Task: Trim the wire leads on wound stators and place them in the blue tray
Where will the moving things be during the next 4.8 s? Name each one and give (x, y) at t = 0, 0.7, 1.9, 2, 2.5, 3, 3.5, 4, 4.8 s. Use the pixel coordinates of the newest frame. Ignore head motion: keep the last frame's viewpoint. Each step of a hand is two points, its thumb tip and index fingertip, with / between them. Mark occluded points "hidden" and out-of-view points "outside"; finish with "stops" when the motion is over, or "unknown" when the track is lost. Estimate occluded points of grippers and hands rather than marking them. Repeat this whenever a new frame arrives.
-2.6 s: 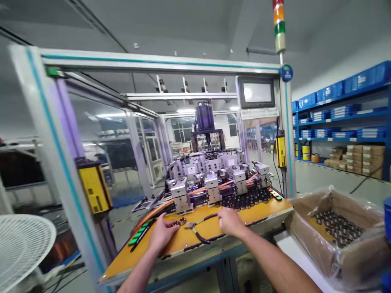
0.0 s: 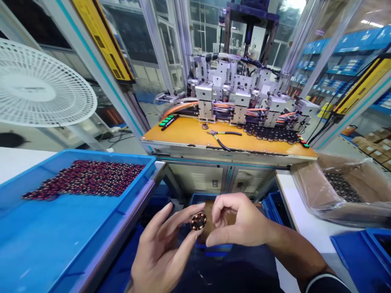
copper-wound stator: (198, 221) (190, 223) (199, 227) (200, 227) (200, 234) (203, 229) (205, 230) (206, 247) (203, 246)
left hand: (192, 232)/(169, 207) (192, 229)/(164, 198) (196, 236)/(179, 206) (197, 236)/(179, 206) (202, 239)/(186, 199) (202, 243)/(202, 216) (208, 238)/(205, 223) (204, 256)/(208, 233) (204, 255)/(203, 238)
right hand: (197, 259)/(214, 228) (200, 263)/(214, 248) (198, 234)/(212, 219) (197, 227)/(209, 222) (205, 238)/(213, 227) (213, 229)/(218, 233) (215, 220)/(224, 221) (211, 231)/(212, 218) (199, 238)/(212, 233)

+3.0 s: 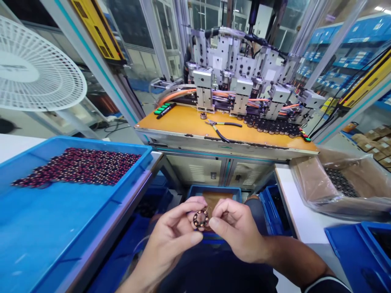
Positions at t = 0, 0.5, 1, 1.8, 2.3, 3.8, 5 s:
copper-wound stator: (200, 220) (202, 221) (204, 238) (200, 237) (194, 242) (193, 248) (203, 233)
left hand: (199, 234)/(199, 207) (205, 228)/(202, 214) (200, 246)/(206, 224) (200, 245)/(200, 229) (189, 252)/(192, 230) (183, 271)/(200, 238) (181, 274)/(179, 252)
right hand: (211, 220)/(216, 224) (213, 211)/(223, 212) (208, 222)/(210, 209) (196, 229)/(210, 224) (201, 233)/(206, 240) (203, 253)/(202, 246) (219, 224)/(213, 233)

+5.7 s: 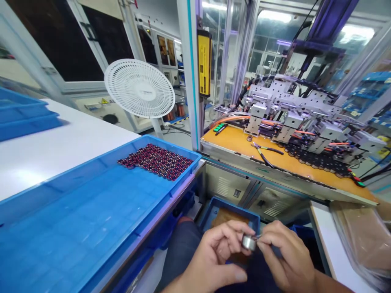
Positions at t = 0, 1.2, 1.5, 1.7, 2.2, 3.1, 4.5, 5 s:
copper-wound stator: (249, 242) (269, 250) (260, 232) (266, 243) (262, 230) (257, 232) (260, 232) (255, 239)
right hand: (265, 242)/(261, 251) (280, 252)/(271, 254) (280, 234)/(275, 242) (281, 241)/(277, 248) (277, 231)/(277, 237) (263, 245)/(259, 227) (303, 239)/(298, 236) (266, 256)/(270, 262)

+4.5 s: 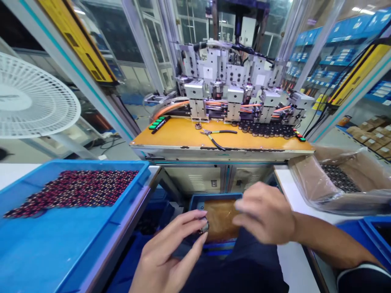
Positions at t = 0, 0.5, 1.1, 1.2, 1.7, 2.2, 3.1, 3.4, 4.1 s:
copper-wound stator: (203, 226) (198, 236) (168, 230) (165, 229) (177, 222) (182, 226) (182, 228) (183, 232) (181, 234)
green and black wire cutters: (214, 136) (214, 136) (212, 136) (213, 142) (222, 241) (213, 248) (218, 236) (219, 245) (211, 250)
left hand: (203, 239)/(208, 226) (193, 252)/(203, 244) (164, 242)/(167, 236) (164, 239)/(166, 233) (175, 233)/(178, 227) (180, 239)/(184, 231) (179, 240)/(176, 238) (179, 246)/(152, 243) (175, 251)/(156, 244)
right hand: (233, 220)/(230, 217) (210, 247)/(217, 250) (206, 143)/(216, 138) (212, 152)/(218, 143) (218, 263)/(213, 249) (218, 282)/(196, 249) (223, 264)/(205, 239) (231, 279)/(207, 264) (223, 284)/(208, 277)

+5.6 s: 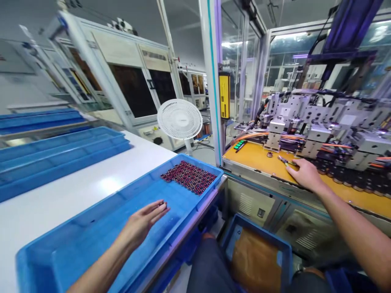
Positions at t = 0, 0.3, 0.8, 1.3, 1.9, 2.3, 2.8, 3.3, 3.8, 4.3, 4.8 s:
copper-wound stator: (165, 206) (164, 187) (165, 183) hidden hidden hidden hidden hidden hidden hidden hidden
copper-wound stator: (270, 155) (270, 155) (270, 155) (270, 155) (269, 152) (264, 171) (262, 253) (274, 267) (280, 277) (285, 286) outside
left hand: (169, 203)/(166, 201) (170, 183)/(168, 181) (174, 179)/(171, 179) (210, 164)/(206, 155) (277, 151)/(271, 146) (274, 172)/(261, 160) (267, 264)/(252, 223) (276, 274)/(262, 232) (284, 286)/(267, 239) outside/(284, 272) outside/(280, 280)
right hand: (288, 167)/(291, 162) (288, 167)/(291, 164) (289, 168)/(291, 164) (288, 167)/(291, 164) (288, 168)/(292, 166) (288, 166)/(290, 162) (303, 273)/(290, 267) outside/(290, 271) (298, 288)/(292, 276) outside/(305, 284) outside

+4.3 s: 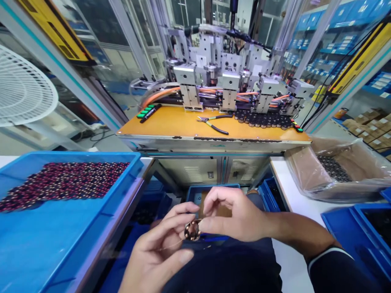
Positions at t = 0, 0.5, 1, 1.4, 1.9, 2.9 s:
copper-wound stator: (192, 231) (193, 240) (198, 252) (191, 246) (194, 251) (188, 260)
left hand: (194, 240)/(191, 221) (191, 244)/(192, 227) (197, 258)/(199, 235) (190, 254)/(190, 233) (191, 259)/(193, 237) (177, 289)/(195, 248)
right hand: (194, 239)/(208, 218) (199, 240)/(211, 228) (197, 251)/(195, 232) (187, 238)/(201, 228) (199, 241)/(201, 245) (210, 251)/(206, 238)

